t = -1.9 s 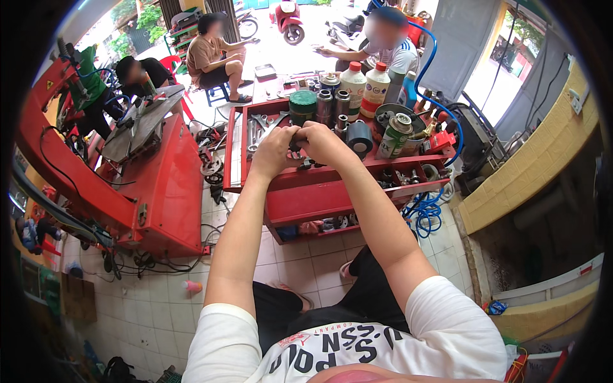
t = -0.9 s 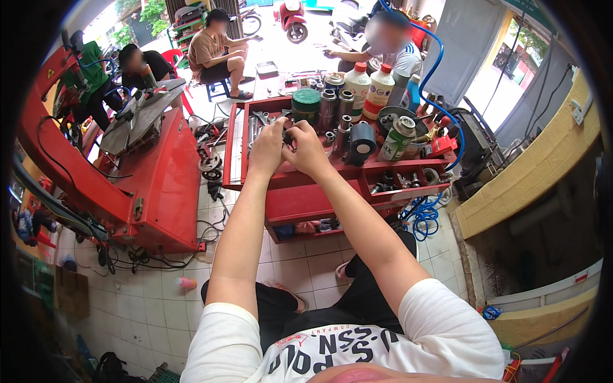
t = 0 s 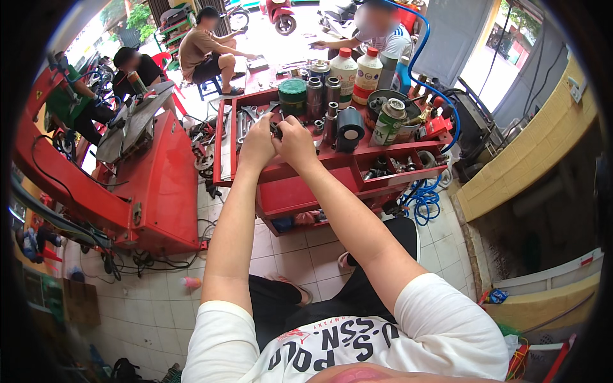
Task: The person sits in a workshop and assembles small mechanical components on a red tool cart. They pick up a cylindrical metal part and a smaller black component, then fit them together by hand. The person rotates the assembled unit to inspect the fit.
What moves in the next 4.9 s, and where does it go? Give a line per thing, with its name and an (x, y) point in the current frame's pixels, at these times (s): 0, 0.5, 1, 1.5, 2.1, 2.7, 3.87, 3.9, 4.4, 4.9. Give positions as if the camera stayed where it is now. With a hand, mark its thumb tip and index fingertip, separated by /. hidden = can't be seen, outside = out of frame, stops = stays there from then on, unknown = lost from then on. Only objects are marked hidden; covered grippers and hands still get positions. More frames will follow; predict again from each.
grey metal part with dark flanged ends: (276, 131) (273, 133) (268, 134) (265, 145) stops
left hand: (273, 134)/(271, 112) (278, 144)/(275, 117) (245, 117)/(267, 119) (264, 123)/(277, 133) (264, 123)/(275, 133) stops
right hand: (274, 137)/(280, 130) (272, 139)/(278, 130) (281, 129)/(287, 120) (279, 134)/(280, 124) (276, 134)/(277, 119) (275, 135)/(277, 124) stops

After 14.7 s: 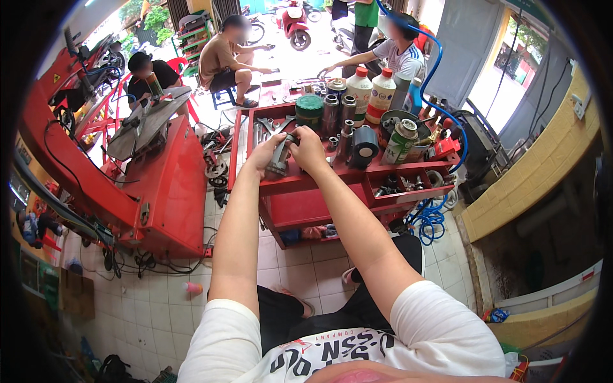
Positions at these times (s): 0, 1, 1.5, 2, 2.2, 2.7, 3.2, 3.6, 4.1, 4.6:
left hand: (283, 133)/(288, 143) (275, 134)/(284, 139) (272, 132)/(283, 138) (272, 136)/(284, 140) (273, 136)/(283, 139) (272, 132)/(277, 132) (273, 136)/(282, 137) (269, 136)/(277, 134) stops

